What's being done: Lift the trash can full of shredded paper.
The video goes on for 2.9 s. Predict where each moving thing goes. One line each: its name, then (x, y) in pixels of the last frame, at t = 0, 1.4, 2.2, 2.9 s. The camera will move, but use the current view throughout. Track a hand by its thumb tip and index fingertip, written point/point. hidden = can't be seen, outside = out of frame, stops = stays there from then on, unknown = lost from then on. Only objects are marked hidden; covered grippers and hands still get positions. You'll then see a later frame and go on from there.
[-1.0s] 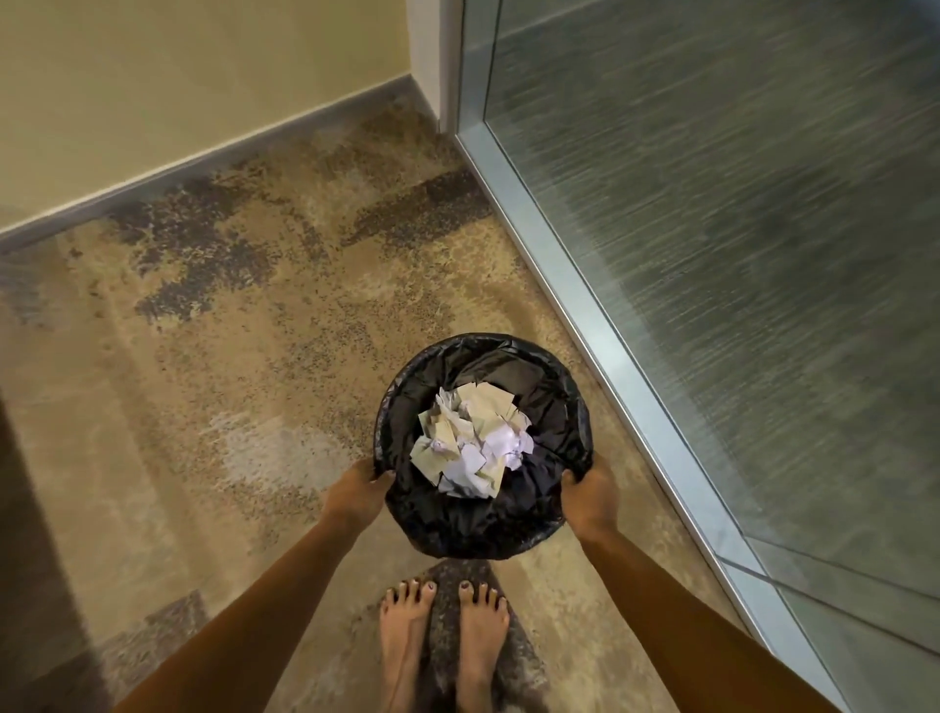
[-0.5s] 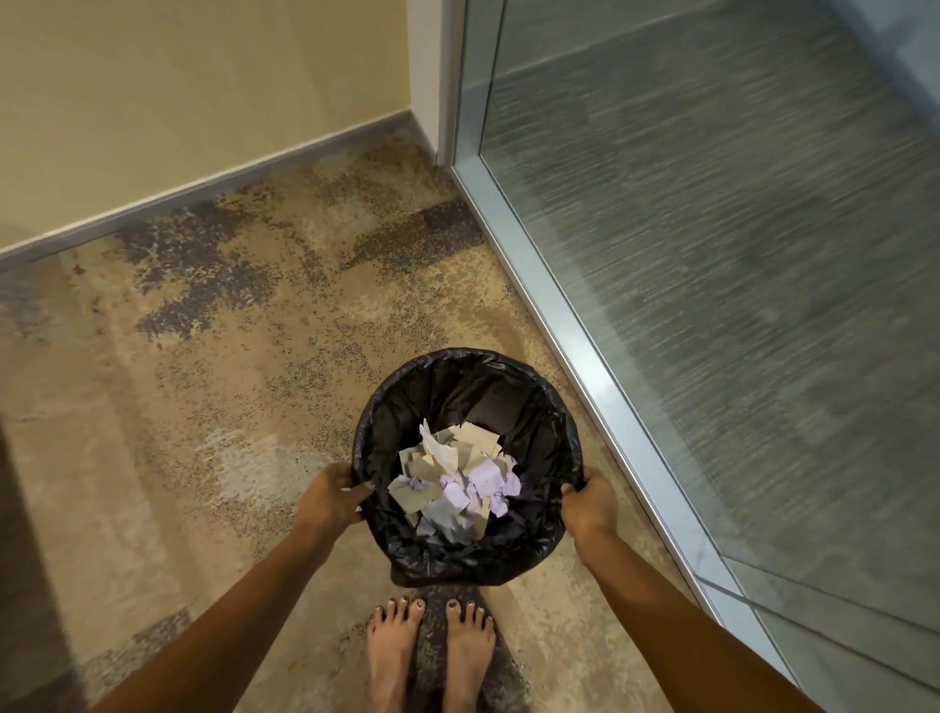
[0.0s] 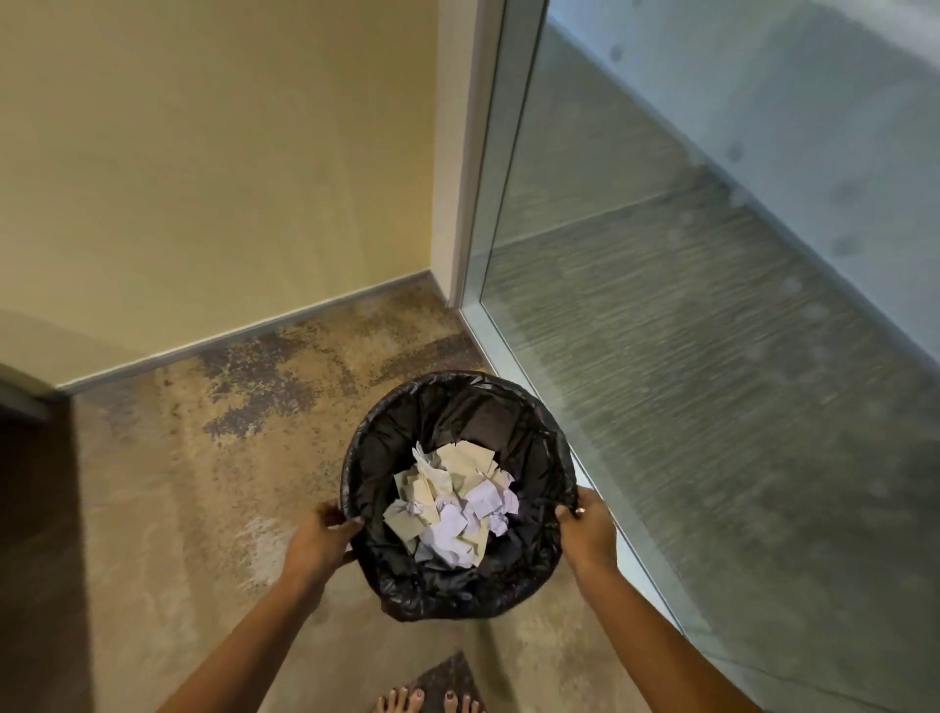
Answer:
black-lined trash can with paper scraps: (458, 495) (366, 287) (389, 258) (392, 281)
left hand: (357, 516)/(351, 509) (210, 287)/(198, 287) (305, 268)/(296, 271) (337, 300)/(331, 298)
right hand: (560, 509)/(560, 495) (500, 306)/(503, 294) (467, 271)/(471, 258) (446, 289)/(450, 285)

